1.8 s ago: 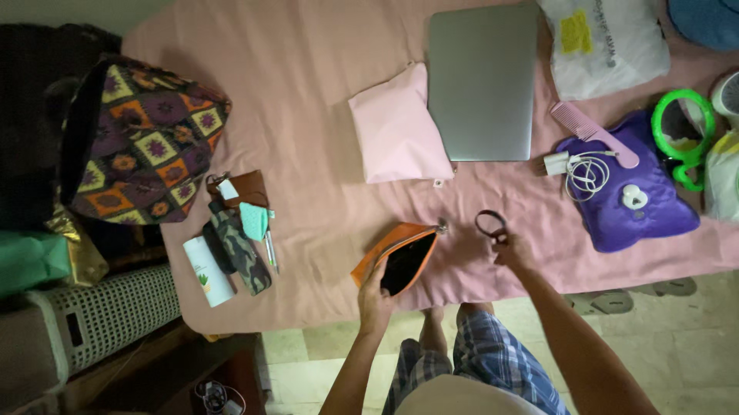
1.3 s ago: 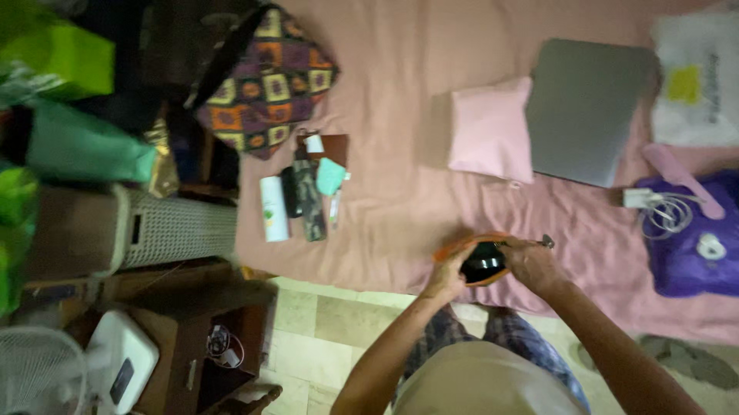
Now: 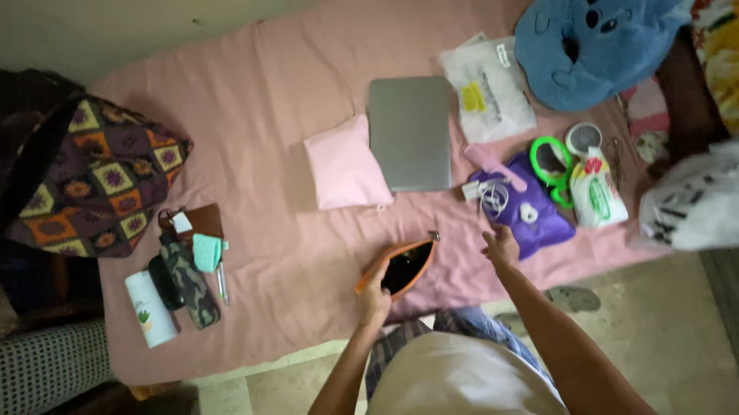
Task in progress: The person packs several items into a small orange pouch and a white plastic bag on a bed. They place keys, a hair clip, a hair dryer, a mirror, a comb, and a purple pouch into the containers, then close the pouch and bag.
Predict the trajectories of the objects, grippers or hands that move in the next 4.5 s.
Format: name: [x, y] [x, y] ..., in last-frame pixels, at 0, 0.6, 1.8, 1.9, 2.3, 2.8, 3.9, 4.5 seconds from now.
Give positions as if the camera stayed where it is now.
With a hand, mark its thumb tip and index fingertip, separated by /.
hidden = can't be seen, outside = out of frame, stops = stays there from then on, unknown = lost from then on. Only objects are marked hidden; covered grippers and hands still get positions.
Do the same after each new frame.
orange zip pouch: [401, 266] [416, 262] [460, 217] [473, 230] [432, 252] [436, 263] [404, 305] [335, 334]
white charger with cable: [488, 195] [474, 198] hidden hidden hidden [432, 262] stops
left hand: [384, 290]/[387, 261] [403, 292]/[404, 257] [424, 230]/[442, 194] [431, 238]/[453, 204] [403, 263]/[423, 244] [399, 268]/[413, 257] [369, 319]/[376, 310] [307, 344]/[309, 333]
right hand: [484, 233]/[491, 227] [473, 210]/[452, 203] [455, 236]/[446, 227] [451, 248]/[449, 241] [447, 262]/[436, 245] [471, 272]/[457, 269] [437, 285]/[422, 286] [369, 317]/[357, 319]

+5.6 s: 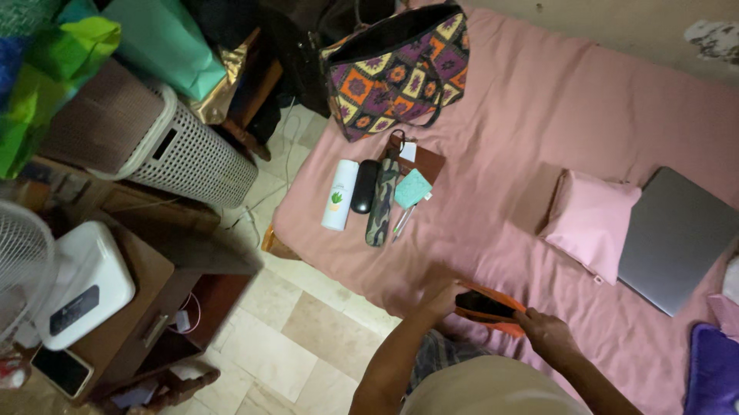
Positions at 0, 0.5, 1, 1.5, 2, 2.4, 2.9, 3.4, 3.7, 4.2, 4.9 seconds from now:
orange zip pouch: [488, 308] [487, 304] [485, 301] [496, 293] [455, 286] [412, 287] [386, 287] [393, 279] [435, 274] [585, 285] [593, 315]
black glasses case: [365, 187] [365, 187] [365, 187] [365, 187] [365, 187] [365, 187] [362, 197] [369, 189] [463, 199] [726, 384] [716, 381]
left hand: [462, 297]/[466, 295] [452, 293]/[466, 287] [452, 291]/[464, 285] [462, 281]/[484, 277] [419, 292]/[438, 284] [384, 292]/[401, 279] [374, 300]/[388, 279] [373, 286]/[391, 271] [411, 258]/[431, 250] [549, 274]/[585, 266] [574, 294]/[595, 294]
right hand: [530, 327]/[521, 317] [529, 326]/[519, 311] [528, 321]/[515, 307] [537, 321]/[530, 313] [498, 302]/[490, 295] [394, 241]/[388, 239] [357, 219]/[383, 215] [366, 205]/[375, 202] [456, 227]/[462, 206] [659, 378]/[688, 364] [654, 372]/[672, 361]

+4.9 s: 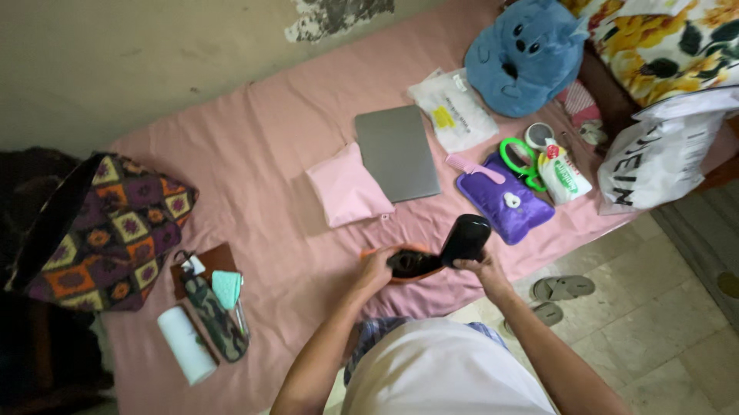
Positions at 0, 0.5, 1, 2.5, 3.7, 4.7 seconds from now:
orange zip pouch: [410, 263] [407, 280] [433, 268] [473, 226] [431, 271] [411, 286]
black glasses case: [465, 241] [467, 256] [454, 214] [472, 213] stops
Sanicare cotton roll pack: [563, 175] [563, 175] [563, 175] [559, 181] [437, 228] [400, 248]
left hand: [387, 263]/[398, 250] [376, 270]/[389, 263] [402, 271]/[420, 262] [446, 235]/[461, 218] [403, 276]/[416, 263] [385, 292]/[396, 279]
right hand: [457, 263]/[459, 245] [458, 265]/[471, 265] [466, 238]/[470, 215] [533, 187]/[529, 169] [444, 207]/[443, 205] [424, 233]/[425, 239]

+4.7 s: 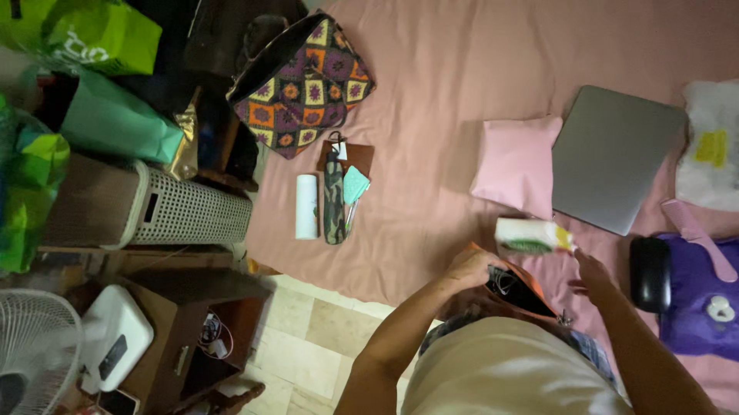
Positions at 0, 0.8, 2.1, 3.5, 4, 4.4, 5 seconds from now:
orange zip pouch: [516, 286] [503, 289] [511, 303] [472, 247] [455, 213] [452, 165] [482, 166]
Sanicare cotton roll pack: [531, 236] [556, 248] [556, 248] [556, 248] [556, 248] [556, 248] [550, 232]
left hand: [486, 272]/[506, 267] [501, 249]/[500, 226] [539, 244]/[533, 240] [457, 245]/[464, 233] [450, 216]/[444, 204] [448, 185]/[431, 157] [518, 249]/[533, 245]
right hand: [573, 246]/[568, 250] [547, 293]/[538, 283] [542, 268]/[548, 255] [498, 273]/[493, 265] [498, 294]/[498, 287] [501, 298]/[500, 293] [528, 309]/[528, 301]

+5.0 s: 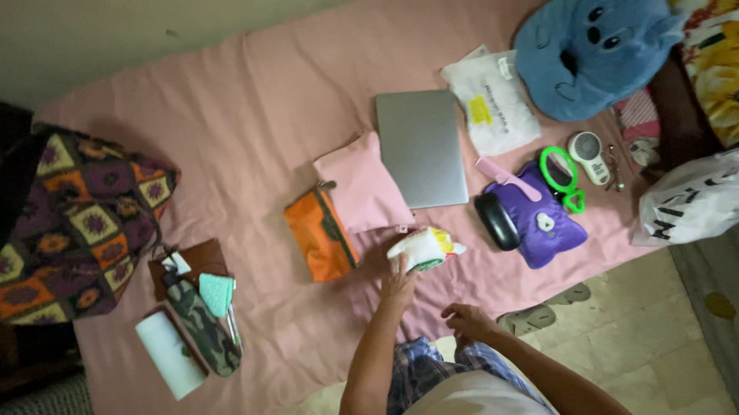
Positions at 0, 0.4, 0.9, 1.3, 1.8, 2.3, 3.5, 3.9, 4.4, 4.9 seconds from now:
Sanicare cotton roll pack: [424, 249] [420, 247] [428, 267] stops
white plastic zip bag: [491, 103] [491, 103] [491, 103] [491, 103] [454, 134] [426, 313] [464, 388] [492, 354] [498, 360] [510, 350]
left hand: [411, 278]/[419, 267] [438, 271]/[438, 265] [494, 277]/[491, 267] [446, 265]/[442, 258] [453, 253]/[439, 244] [458, 327]/[441, 306] [460, 360]/[453, 361] [469, 354]/[472, 356] [473, 362]/[475, 358] [464, 380]/[461, 385]
right hand: [450, 324]/[445, 316] [494, 250]/[486, 244] [504, 170]/[503, 163] [510, 154]/[509, 149] [463, 217]/[453, 206] [492, 358]/[472, 320] [466, 346]/[460, 345] [499, 364]/[488, 360] [492, 360]/[484, 357] [493, 307]/[481, 308]

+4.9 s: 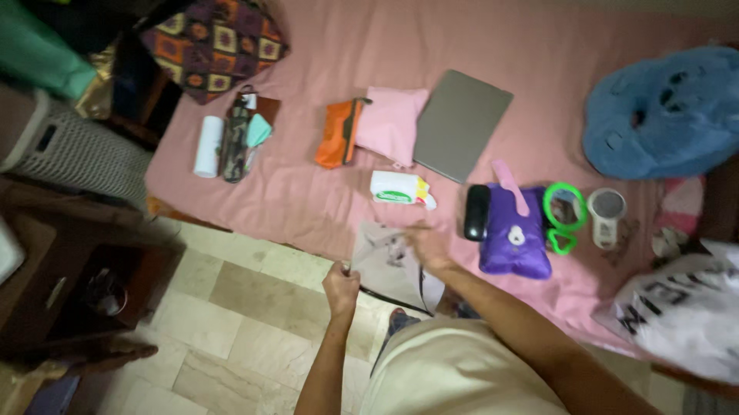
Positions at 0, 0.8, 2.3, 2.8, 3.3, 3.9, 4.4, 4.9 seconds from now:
white plastic zip bag: [396, 267] [276, 268] [216, 214] [240, 177] [283, 177] [272, 173] [272, 157] [274, 149]
left hand: [354, 270]/[349, 272] [263, 286]/[252, 276] [249, 237]/[237, 218] [297, 209]/[301, 200] [303, 241]/[315, 234] [286, 239]/[290, 224] [278, 197]/[287, 180] [299, 195]/[302, 165]
right hand: [414, 239]/[404, 234] [344, 255]/[333, 240] [307, 224]/[289, 197] [311, 236]/[317, 222] [304, 242]/[310, 233] [299, 248]/[301, 246] [309, 228]/[322, 213] [327, 212]/[332, 200]

